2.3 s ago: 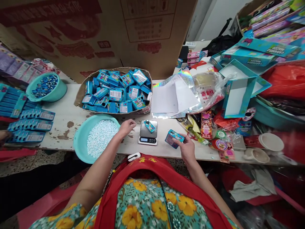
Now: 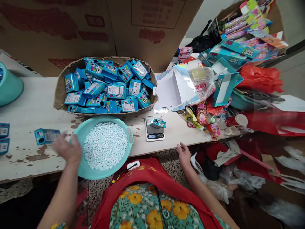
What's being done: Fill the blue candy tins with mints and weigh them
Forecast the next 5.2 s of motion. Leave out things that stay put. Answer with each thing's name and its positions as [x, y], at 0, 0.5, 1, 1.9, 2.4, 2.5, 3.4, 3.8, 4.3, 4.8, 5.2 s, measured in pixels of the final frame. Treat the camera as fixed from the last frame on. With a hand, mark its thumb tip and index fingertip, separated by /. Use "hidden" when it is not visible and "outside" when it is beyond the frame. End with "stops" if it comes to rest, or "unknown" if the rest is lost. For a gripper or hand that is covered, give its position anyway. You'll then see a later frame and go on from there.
blue candy tin: [158, 123] [158, 123] [131, 134] [144, 131] [159, 125] [158, 124] [158, 124] [158, 124] [158, 124] [158, 124] [155, 123]
teal basin of mints: [101, 146] [101, 146] [101, 146] [101, 146] [101, 146] [101, 146] [101, 146] [101, 146] [99, 149] [97, 150] [95, 150]
left hand: [106, 133]/[102, 129] [112, 138]/[110, 141] [90, 137]/[96, 141] [110, 140]/[105, 139] [116, 152]/[110, 148] [115, 153]/[110, 149] [113, 154]/[112, 153] [100, 160]/[86, 163] [79, 168]/[68, 168] unknown
right hand: [178, 145]/[179, 142] [170, 137]/[174, 130] [130, 140]/[130, 132] [145, 136]/[147, 129] [164, 128]/[167, 121] [173, 131]/[175, 126] [177, 141]/[177, 140] [162, 145]/[161, 142] [127, 134]/[130, 133] [144, 138]/[149, 136] [151, 126]/[156, 122]

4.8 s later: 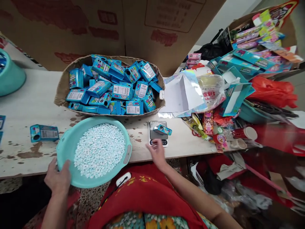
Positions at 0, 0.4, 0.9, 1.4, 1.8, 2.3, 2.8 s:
blue candy tin: [163, 130] [160, 128] [117, 143] [124, 142] [160, 131] [161, 129] [161, 129]
right hand: [147, 144]/[152, 142] [156, 131]/[162, 128] [110, 152]/[111, 142] [118, 151]/[124, 140] [158, 136]/[162, 131] [173, 148]/[176, 144] [162, 162]/[163, 159]

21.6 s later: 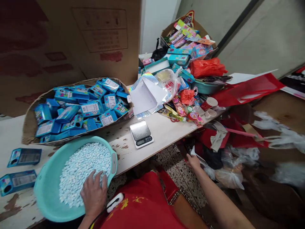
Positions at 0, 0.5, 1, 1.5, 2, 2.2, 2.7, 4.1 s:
blue candy tin: hidden hidden [117, 110] [116, 112] [95, 156] [93, 160] [90, 158] [88, 155]
left hand: [103, 177]/[102, 173] [108, 164]/[109, 155] [101, 153]/[100, 151] [88, 151]/[87, 153] [59, 155]/[66, 161] [60, 152]/[66, 154] [61, 150]/[65, 155] [96, 152]/[94, 152]
right hand: [186, 150]/[186, 153] [149, 137]/[149, 134] [117, 115]/[116, 105] [117, 119]/[113, 101] [94, 162]/[93, 153] [92, 165]/[88, 158] [88, 165]/[85, 157] [87, 161]/[88, 150]

